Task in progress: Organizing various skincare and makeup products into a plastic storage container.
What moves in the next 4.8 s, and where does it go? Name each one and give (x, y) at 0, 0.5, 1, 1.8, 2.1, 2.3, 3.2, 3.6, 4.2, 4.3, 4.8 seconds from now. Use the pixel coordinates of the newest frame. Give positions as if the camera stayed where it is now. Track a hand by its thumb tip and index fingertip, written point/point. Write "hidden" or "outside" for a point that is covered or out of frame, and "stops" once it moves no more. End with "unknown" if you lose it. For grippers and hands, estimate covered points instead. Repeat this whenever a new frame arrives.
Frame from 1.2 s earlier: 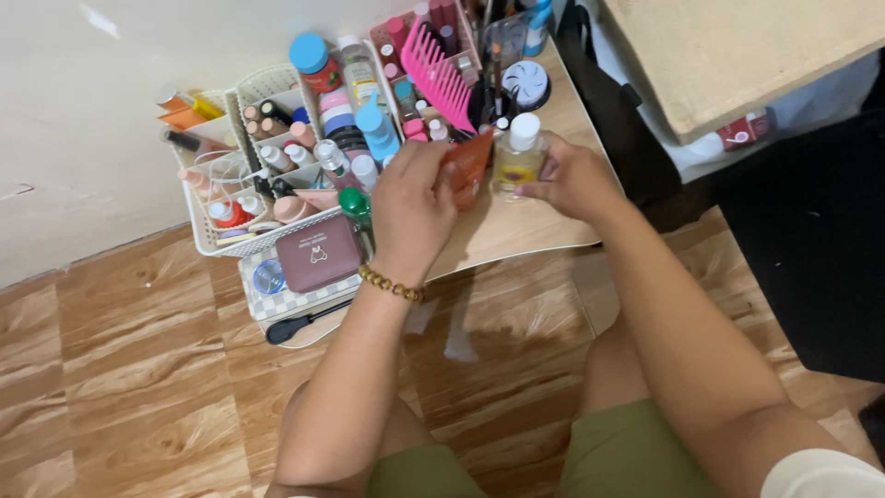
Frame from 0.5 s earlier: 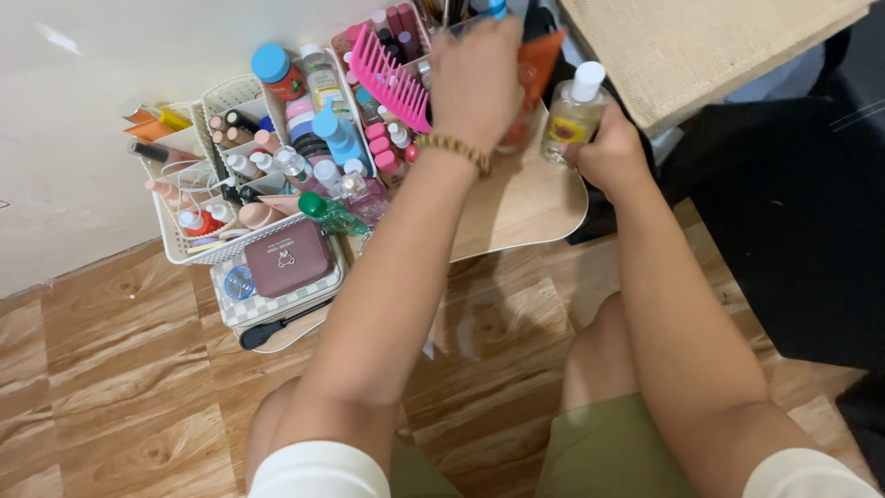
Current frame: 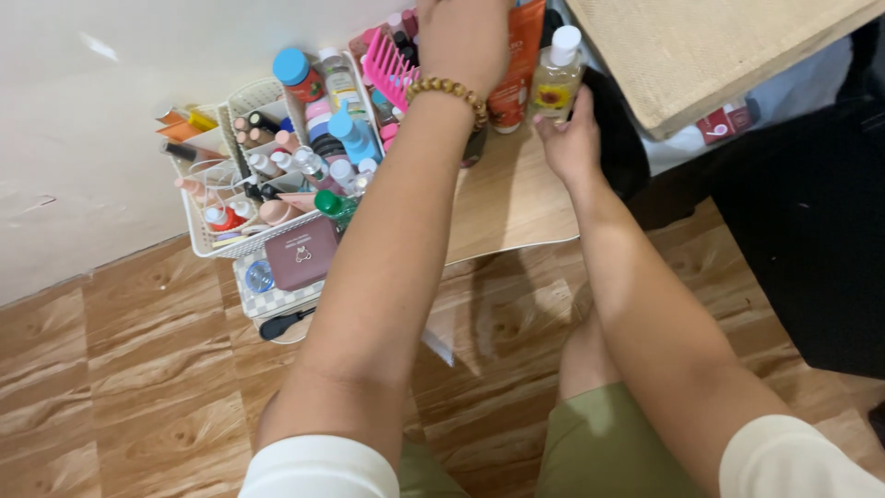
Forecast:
orange tomato skincare tube: (519, 66) (514, 72) (520, 74) (498, 68) stops
sunflower oil bottle with white cap: (555, 86) (555, 61) (561, 102) (511, 120) stops
left hand: (493, 12)/(504, 6) (478, 38)/(491, 20) (492, 42)/(500, 33) (427, 191)/(422, 186) (443, 193)/(411, 169) (438, 185)/(413, 168) (424, 262)/(427, 256) (377, 289)/(380, 284) (154, 399)/(144, 345) outside/(24, 431) unknown
right hand: (537, 118)/(568, 81) (544, 110)/(566, 87) (565, 127)/(563, 91) (532, 135)/(532, 114) (530, 140)/(531, 118) (539, 140)/(548, 122) (446, 257)/(441, 260) (401, 281)/(396, 275) (189, 367)/(178, 318) outside/(13, 403) unknown

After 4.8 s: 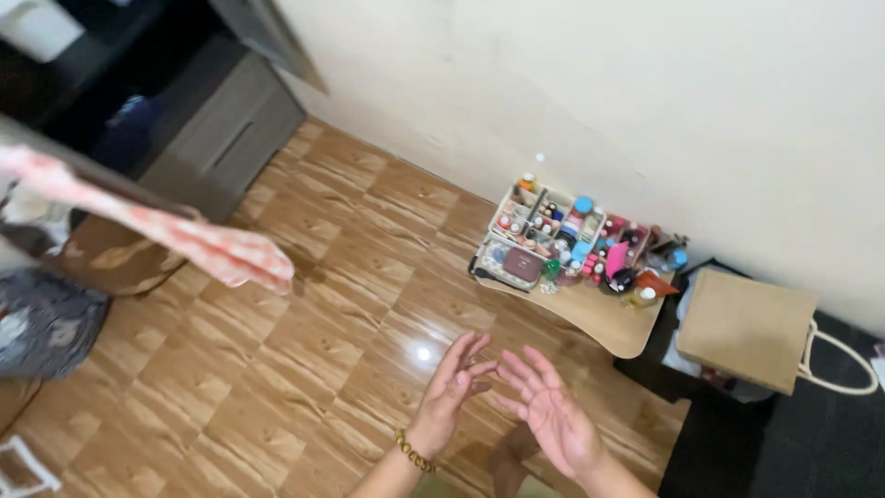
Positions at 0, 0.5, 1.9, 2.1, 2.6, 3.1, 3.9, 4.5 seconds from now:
left hand: (462, 375)/(472, 334) outside outside outside outside outside unknown
right hand: (557, 388)/(523, 347) outside outside outside outside unknown

